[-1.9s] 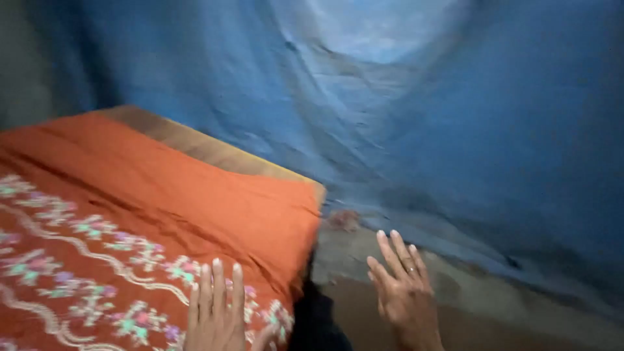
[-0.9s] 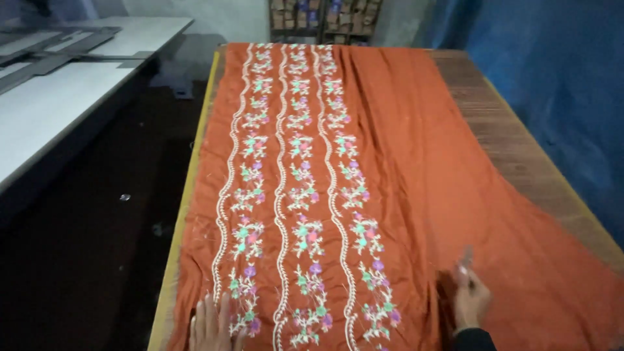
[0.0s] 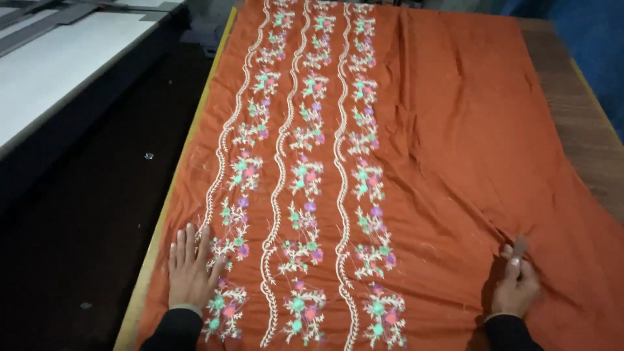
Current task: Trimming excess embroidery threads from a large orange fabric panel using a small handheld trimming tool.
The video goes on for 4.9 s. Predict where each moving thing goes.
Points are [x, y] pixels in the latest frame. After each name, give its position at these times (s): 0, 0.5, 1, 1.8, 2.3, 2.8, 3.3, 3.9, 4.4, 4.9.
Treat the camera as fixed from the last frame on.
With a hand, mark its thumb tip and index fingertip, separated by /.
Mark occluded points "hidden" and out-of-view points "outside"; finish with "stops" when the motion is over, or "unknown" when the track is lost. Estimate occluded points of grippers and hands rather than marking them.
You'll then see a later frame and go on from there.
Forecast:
small metal thread snips: [518, 252] [521, 268] [351, 285] [373, 290] [373, 286] [367, 293] [363, 295] [351, 289] [308, 324] outside
left hand: [223, 259]/[205, 228] [218, 279]/[206, 247] [314, 314]/[312, 312] [315, 320]/[325, 318] [311, 324]/[315, 323] [311, 327]/[312, 325] [309, 329]/[312, 329] [311, 330]/[318, 328] unknown
right hand: [517, 259]/[506, 251] [517, 274]/[506, 266] [352, 299]/[352, 291] [382, 289]/[363, 285] [376, 286]/[373, 279] [396, 287]/[371, 298] [368, 305]/[364, 290] [356, 294]/[356, 286] [312, 331]/[311, 325] outside

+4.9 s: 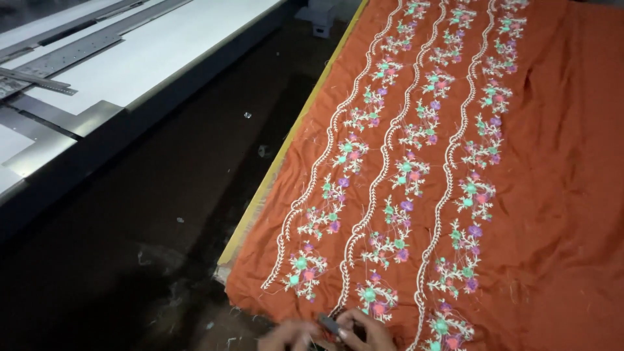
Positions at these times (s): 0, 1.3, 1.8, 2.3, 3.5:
small metal thread snips: [331, 327] [362, 270] [365, 279] [360, 271] [256, 297]
left hand: [309, 332]/[319, 334] [289, 300]/[303, 304] [279, 298]/[291, 312] [289, 308]/[290, 316] [236, 282]/[244, 287]
right hand: [339, 331]/[337, 328] [366, 270]/[366, 276] [369, 277]/[375, 285] [363, 278]/[367, 284] [272, 297]/[270, 300]

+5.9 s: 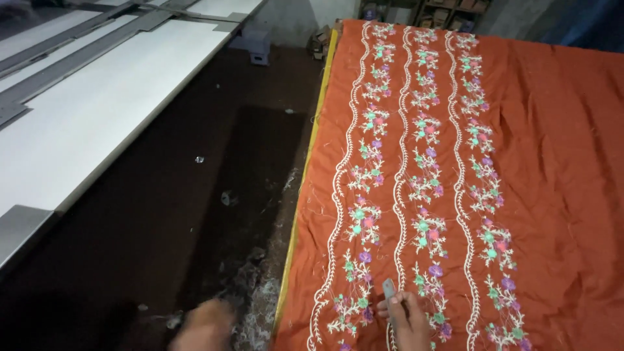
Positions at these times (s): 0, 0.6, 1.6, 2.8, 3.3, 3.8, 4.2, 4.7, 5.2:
orange embroidered fabric panel: [478, 180] [478, 180] [478, 180] [493, 198] [491, 208] stops
small metal thread snips: [390, 293] [351, 304] [339, 316] [332, 306] [461, 316] [454, 321] outside outside [400, 292]
left hand: [217, 320]/[222, 322] [318, 308]/[324, 297] [328, 299]/[324, 303] [307, 319]/[306, 320] [334, 326]/[346, 315] [407, 339]/[419, 329] outside outside [422, 348]/outside
right hand: [392, 297]/[387, 306] [356, 306]/[362, 314] [345, 315]/[346, 322] [334, 304]/[342, 314] [464, 313]/[451, 314] [457, 316]/[461, 330] outside outside [413, 294]/[409, 294]

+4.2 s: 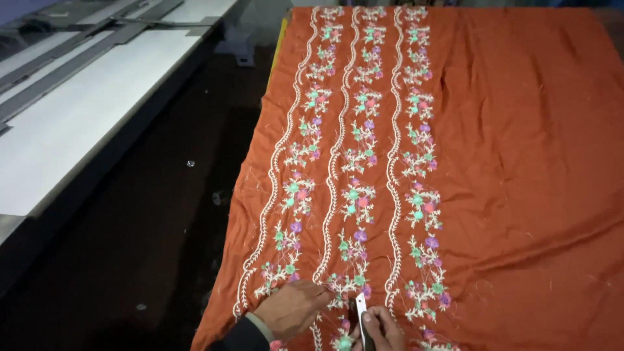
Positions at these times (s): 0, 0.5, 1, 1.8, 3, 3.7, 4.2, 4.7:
small metal thread snips: [362, 310] [353, 318] [312, 251] [338, 241] [343, 273] [328, 263] [399, 266] [451, 273]
left hand: [320, 307]/[323, 306] [323, 299]/[320, 307] [313, 297]/[319, 303] [310, 306]/[315, 312] [319, 278]/[318, 278] [317, 280]/[315, 284] [248, 302]/[254, 300] [368, 286]/[374, 294]
right hand: [365, 313]/[361, 321] [359, 320]/[358, 325] [324, 251]/[322, 253] [343, 243]/[343, 251] [350, 274]/[351, 281] [333, 263]/[335, 272] [403, 265]/[391, 264] [454, 274]/[446, 277]

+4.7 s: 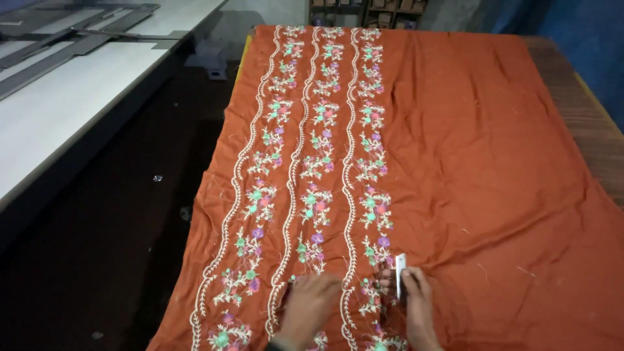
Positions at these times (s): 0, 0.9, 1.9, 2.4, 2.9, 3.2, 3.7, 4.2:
small metal thread snips: [401, 270] [364, 295] [379, 246] [383, 282] [389, 284] [391, 284] [374, 341] [436, 307]
left hand: [327, 288]/[333, 296] [351, 282]/[352, 283] [353, 296]/[361, 285] [334, 299]/[353, 295] [350, 324]/[349, 323] [367, 328]/[369, 333] outside [201, 292]/[204, 288]
right hand: [403, 270]/[397, 274] [370, 297]/[369, 298] [383, 252]/[380, 257] [387, 286]/[386, 293] [390, 287]/[390, 293] [391, 288]/[392, 293] [380, 348]/[378, 344] [447, 307]/[446, 304]

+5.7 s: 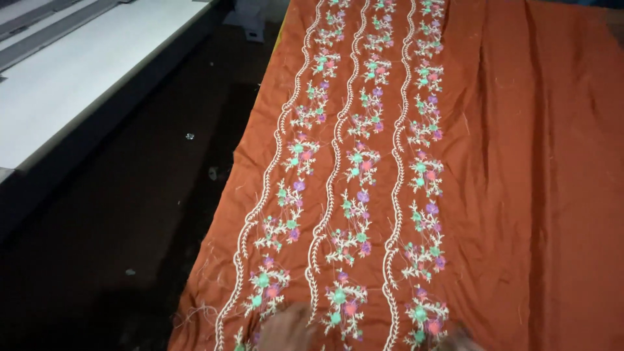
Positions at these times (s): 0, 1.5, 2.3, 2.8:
small metal thread snips: hidden [408, 284] [326, 311] [336, 286]
left hand: [327, 322]/[318, 306] [297, 333]/[304, 337] [261, 307]/[261, 293] [256, 310]/[251, 306]
right hand: [431, 322]/[422, 309] [418, 289]/[415, 285] [332, 316]/[332, 323] [340, 294]/[339, 293]

